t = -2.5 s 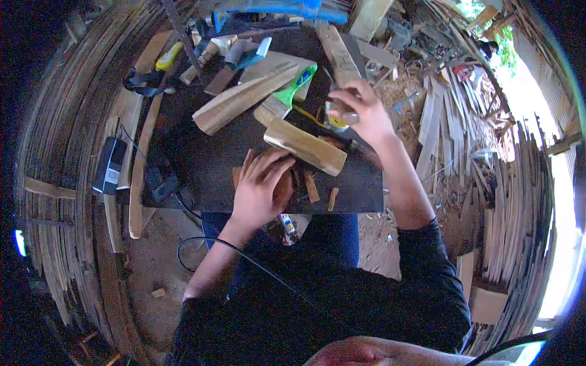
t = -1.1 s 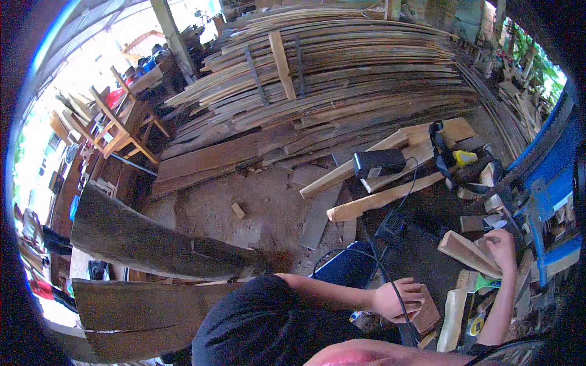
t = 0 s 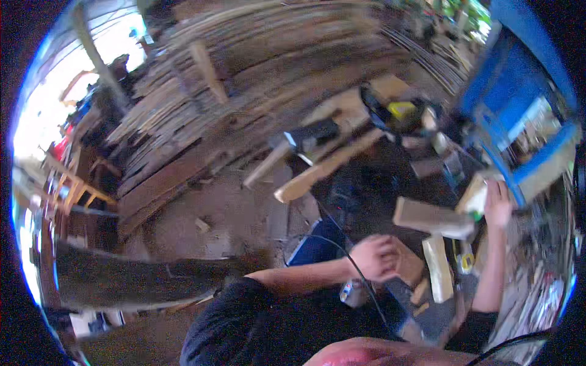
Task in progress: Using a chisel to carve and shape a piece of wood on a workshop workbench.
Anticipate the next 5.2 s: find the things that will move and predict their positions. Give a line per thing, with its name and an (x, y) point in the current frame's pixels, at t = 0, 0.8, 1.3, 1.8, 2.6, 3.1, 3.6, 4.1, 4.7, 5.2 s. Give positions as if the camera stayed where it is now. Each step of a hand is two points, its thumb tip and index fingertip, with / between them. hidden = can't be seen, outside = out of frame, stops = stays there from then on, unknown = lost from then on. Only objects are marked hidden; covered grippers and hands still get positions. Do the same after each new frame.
square wooden board: (474, 194) (498, 205) (525, 249) (453, 341) (417, 303) (414, 287) (417, 289) stops
reddish-brown wood block: (406, 263) (406, 263) (405, 237) (398, 223) stops
pale yellow wood block: (438, 268) (438, 268) (438, 268) (438, 268) (434, 220) stops
flat wood scrap: (419, 291) (419, 291) (419, 291) (419, 291) (427, 250) (427, 234) (331, 288) hidden hidden hidden
small thin wood scrap: (421, 309) (421, 309) (421, 309) (421, 309) (421, 309) (421, 309) (437, 266) hidden hidden hidden
tapered brown wood scrap: hidden (467, 273) (467, 273) (467, 273) (467, 273) (467, 273) (467, 273) (463, 272) (461, 281) (498, 295)
left hand: (394, 270)/(392, 261) (393, 273)/(406, 249) (397, 249)/(404, 221) (408, 328)/(434, 313) (424, 249)/(433, 243) (419, 232)/(426, 228) (328, 290)/(332, 287) (347, 289)/(353, 286) (358, 278)/(370, 270) (385, 308)/(410, 283)
right hand: (491, 190)/(491, 181) (514, 212)/(517, 209) (552, 248)/(555, 241) (485, 342)/(489, 338) (443, 311)/(447, 309) (441, 280)/(451, 278) (433, 266)/(440, 257) (442, 281)/(441, 271) (441, 281)/(436, 273) (486, 303)/(493, 297)

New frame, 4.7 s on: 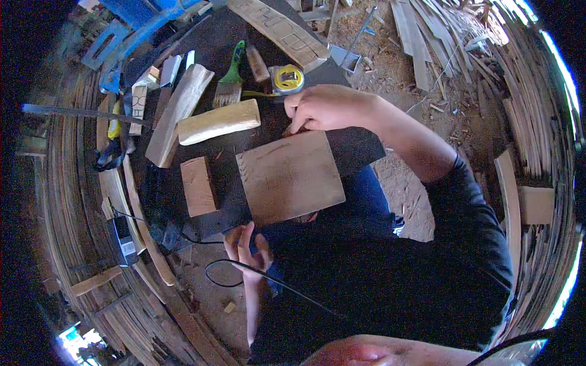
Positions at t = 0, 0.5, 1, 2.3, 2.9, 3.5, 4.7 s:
square wooden board: (290, 178) (291, 174) (273, 159) (279, 165) (275, 161) (274, 163) (273, 167)
wooden-handled chisel: (320, 101) (320, 101) (322, 95) (353, 93) (347, 87) (366, 77) (366, 95)
tapered brown wood scrap: (289, 130) (372, 51) hidden hidden hidden hidden hidden
left hand: (256, 235)/(248, 224) (305, 214)/(281, 180) (289, 195)/(260, 168) (244, 175)/(237, 171) (282, 209)/(273, 192) (278, 208)/(275, 189) (276, 205)/(275, 187)
right hand: (306, 127)/(292, 132) (382, 64)/(380, 51) (375, 102)/(375, 87) (355, 74)/(339, 94) (345, 67)/(350, 98) (369, 55)/(371, 91) (380, 62)/(378, 96)

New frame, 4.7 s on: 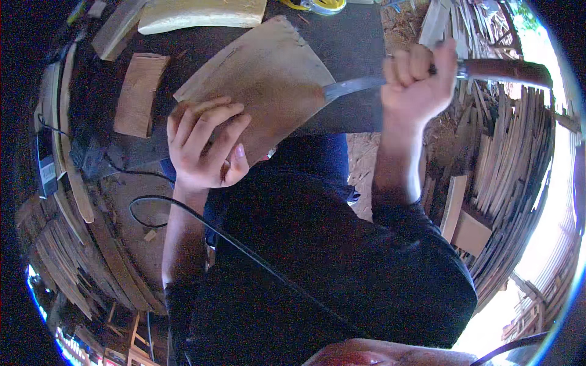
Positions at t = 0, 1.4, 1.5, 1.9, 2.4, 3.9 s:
wooden-handled chisel: (449, 70) (441, 64) (443, 69) (423, 38) (379, 29) (441, 69)
left hand: (239, 142)/(244, 118) (230, 145)/(229, 114) (230, 148)/(229, 116) (253, 163)/(223, 103) (242, 183)/(202, 95) (237, 167)/(185, 70)
right hand: (452, 45)/(428, 72) (451, 52)/(428, 29) (448, 53)/(429, 40) (405, 32)/(436, 21) (344, 51)/(336, 62) (416, 37)/(399, 71)

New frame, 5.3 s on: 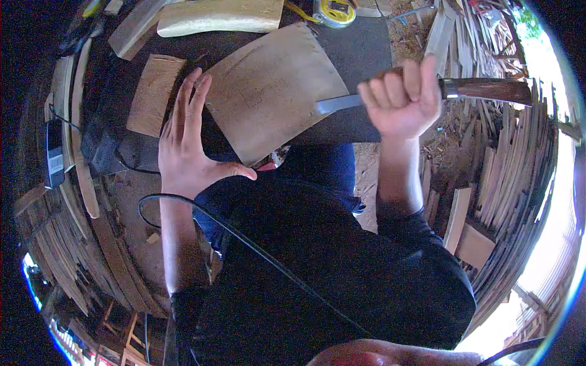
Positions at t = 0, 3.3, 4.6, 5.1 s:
square wooden board: (273, 93) (273, 94) (285, 94) (276, 99)
wooden-handled chisel: (435, 90) (398, 105) (451, 85) (423, 75)
left hand: (258, 172)/(209, 71) (231, 150)/(197, 70) (235, 149)/(204, 68) (234, 154)/(193, 77)
right hand: (438, 58)/(417, 97) (399, 69)/(380, 119) (456, 55)/(436, 86) (444, 49)/(426, 82)

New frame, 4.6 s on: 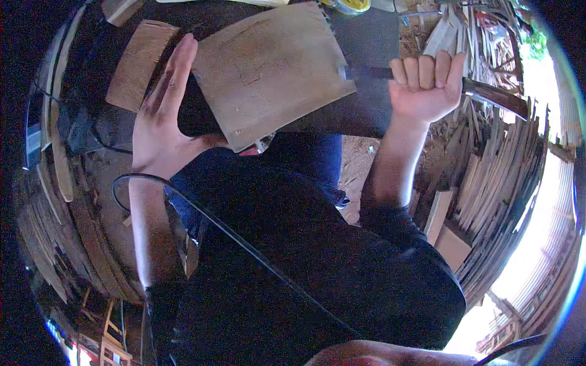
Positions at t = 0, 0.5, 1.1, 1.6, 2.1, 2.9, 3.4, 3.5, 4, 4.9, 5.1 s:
square wooden board: (272, 75) (262, 80) (266, 78) (269, 77) (269, 75) (268, 78) (258, 80) (263, 79) (266, 83) (269, 81) (263, 82)
wooden-handled chisel: (449, 82) (421, 69) (443, 83) (448, 88) (451, 86) (435, 64) (405, 67) (427, 67) (430, 64) (418, 62) (380, 57)
left hand: (214, 133)/(187, 42) (213, 138)/(174, 52) (219, 136)/(184, 48) (224, 139)/(186, 45) (221, 137)/(188, 43) (220, 143)/(181, 48) (214, 139)/(185, 53) (214, 136)/(186, 52) (215, 123)/(195, 48) (211, 102)/(224, 59) (191, 94)/(214, 58)
right hand: (457, 53)/(433, 82) (445, 46)/(424, 76) (457, 54)/(433, 85) (459, 62)/(437, 93) (461, 58)/(438, 86) (436, 32)/(418, 66) (410, 30)/(388, 73) (439, 32)/(413, 71) (444, 37)/(427, 72) (423, 25)/(400, 67) (374, 18)/(363, 72)

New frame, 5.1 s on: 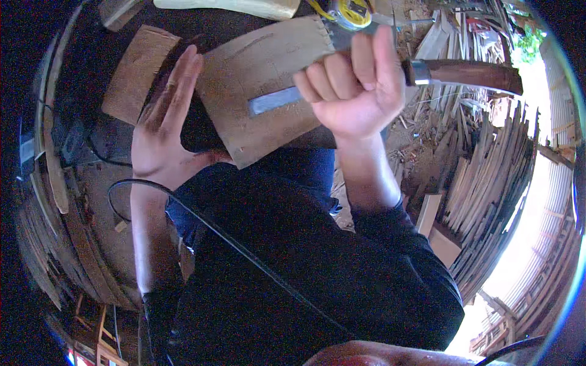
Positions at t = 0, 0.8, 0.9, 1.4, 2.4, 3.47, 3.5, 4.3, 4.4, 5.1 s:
square wooden board: (270, 88) (275, 90) (278, 91) (274, 88) (270, 93) (276, 89) (276, 91) (282, 90) (280, 93) (270, 94)
wooden-handled chisel: (398, 75) (372, 80) (397, 81) (423, 92) (401, 107) (381, 126) (394, 121) (434, 115) (395, 119) (371, 119)
left hand: (193, 96)/(221, 59) (167, 95)/(193, 62) (169, 94)/(193, 62) (201, 123)/(228, 66) (216, 138)/(202, 62) (223, 142)/(204, 53) (223, 141)/(203, 53) (214, 140)/(195, 52) (216, 139)/(201, 53) (215, 144)/(197, 58)
right hand: (396, 35)/(379, 88) (373, 33)/(353, 93) (402, 35)/(380, 89) (436, 60)/(412, 98) (416, 75)/(398, 121) (380, 87)/(352, 142) (403, 84)/(372, 135) (449, 83)/(426, 121) (404, 78)/(381, 126) (377, 74)/(345, 135)

